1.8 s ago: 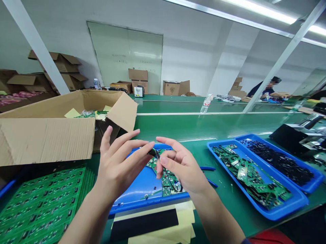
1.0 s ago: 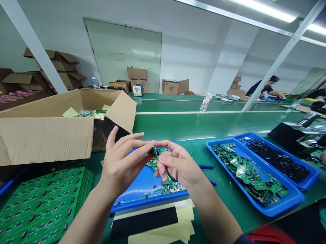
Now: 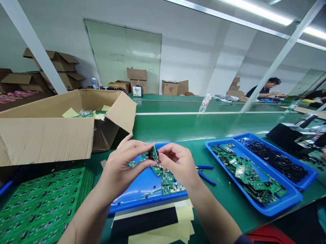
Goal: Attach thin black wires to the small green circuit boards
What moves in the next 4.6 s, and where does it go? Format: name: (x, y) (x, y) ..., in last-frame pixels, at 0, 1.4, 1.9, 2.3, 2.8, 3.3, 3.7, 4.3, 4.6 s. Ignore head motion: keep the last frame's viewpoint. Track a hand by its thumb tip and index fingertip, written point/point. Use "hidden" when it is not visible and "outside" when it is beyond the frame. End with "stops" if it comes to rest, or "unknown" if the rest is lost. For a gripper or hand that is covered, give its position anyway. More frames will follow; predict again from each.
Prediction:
small green circuit board: (154, 153) (158, 152) (153, 145) (159, 149) (157, 147) (157, 147) (158, 148) (157, 153) (173, 155)
thin black wire strip: (159, 160) hidden hidden hidden (174, 165) (171, 165) (168, 155) (158, 124) (167, 124)
left hand: (155, 162)/(156, 148) (151, 154)/(160, 147) (147, 149)/(154, 141) (148, 151)/(159, 145) (150, 149)/(157, 141) (151, 151)/(158, 141) (154, 152)/(161, 153) (159, 155)/(156, 167) (164, 155)/(164, 152)
right hand: (157, 156)/(157, 157) (166, 158)/(162, 150) (166, 159)/(159, 148) (162, 156)/(157, 142) (163, 152)/(158, 143) (160, 150)/(162, 152) (160, 154)/(162, 155) (159, 151)/(177, 121) (175, 145)/(182, 121)

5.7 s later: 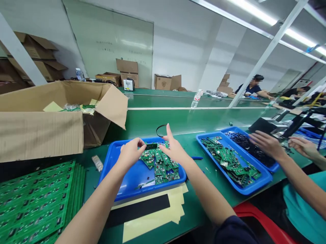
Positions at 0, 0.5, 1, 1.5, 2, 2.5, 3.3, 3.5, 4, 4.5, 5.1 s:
thin black wire strip: (157, 129) (144, 128) hidden hidden hidden hidden hidden hidden hidden hidden hidden
small green circuit board: (151, 146) (144, 150) (141, 149) (146, 153) (143, 156) (145, 152) (147, 154) (148, 155) (148, 156) stops
left hand: (144, 146)/(144, 149) (147, 151)/(144, 156) (147, 147)/(147, 149) (148, 146)/(148, 151) (146, 147)/(149, 150) (146, 144)/(147, 144) (148, 145)/(148, 145) (148, 144)/(148, 145) (149, 145)/(151, 144) stops
right hand: (161, 146)/(169, 124) (153, 138)/(156, 120) (153, 143)/(146, 141) (153, 144)/(143, 141) (153, 146)/(147, 127) (153, 146)/(146, 130) (153, 146)/(146, 130) (155, 147)/(149, 130) (154, 146)/(146, 132) stops

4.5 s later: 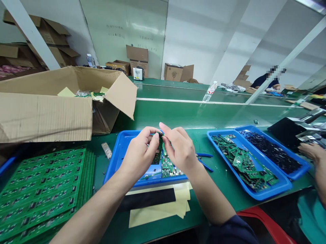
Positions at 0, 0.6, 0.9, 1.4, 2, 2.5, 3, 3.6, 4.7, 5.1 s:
thin black wire strip: hidden hidden hidden hidden hidden hidden (183, 136) (168, 143) (171, 137) (177, 139)
small green circuit board: (157, 150) (160, 151) (158, 149) (155, 148) (168, 154) (168, 156) (157, 137) (160, 137) (166, 145) (165, 153)
left hand: (159, 135)/(160, 136) (161, 139)/(163, 137) (161, 138)/(163, 143) (157, 135)/(158, 139) (169, 146)/(173, 144) (172, 154)/(174, 159) (154, 139)/(162, 132) (152, 137)/(163, 131) (170, 148)/(174, 141) (168, 152)/(173, 149)
right hand: (166, 138)/(158, 122) (164, 138)/(157, 123) (166, 138)/(163, 117) (171, 137)/(166, 128) (176, 134)/(167, 134) (181, 136)/(170, 136) (307, 150)/(270, 120) (170, 148)/(163, 130) (170, 140)/(172, 139) (179, 138)/(176, 142)

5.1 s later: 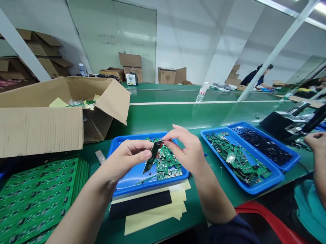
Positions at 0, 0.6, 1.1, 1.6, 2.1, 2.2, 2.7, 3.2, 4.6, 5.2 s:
thin black wire strip: (164, 142) hidden hidden (154, 139) (157, 144) (158, 145) (162, 151) (157, 138) hidden hidden
small green circuit board: (152, 157) (152, 152) (154, 151) (146, 139) (151, 141) (151, 141) (152, 139) (154, 138) hidden hidden
left hand: (155, 155)/(162, 152) (152, 156)/(155, 145) (151, 157)/(155, 146) (144, 142)/(146, 133) (142, 143)/(154, 139) (142, 142)/(151, 136) (148, 142)/(153, 134) (150, 142)/(156, 142) (154, 147)/(153, 145) (151, 148)/(150, 145)
right hand: (166, 141)/(164, 144) (161, 160)/(159, 136) (164, 148)/(162, 150) (163, 165)/(159, 160) (157, 147)/(153, 141) (156, 145)/(152, 139) (156, 143)/(158, 144) (157, 140)/(157, 140) (214, 139)/(218, 125) (166, 153)/(168, 134)

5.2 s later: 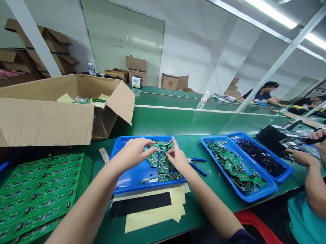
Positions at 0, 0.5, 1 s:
thin black wire strip: hidden (159, 151) (166, 140)
small green circuit board: (153, 149) (150, 165) (148, 145)
left hand: (158, 148)/(155, 145) (161, 164)/(160, 167) (153, 146)/(148, 147)
right hand: (168, 155)/(172, 137) (168, 165)/(163, 146) (172, 140)/(167, 134)

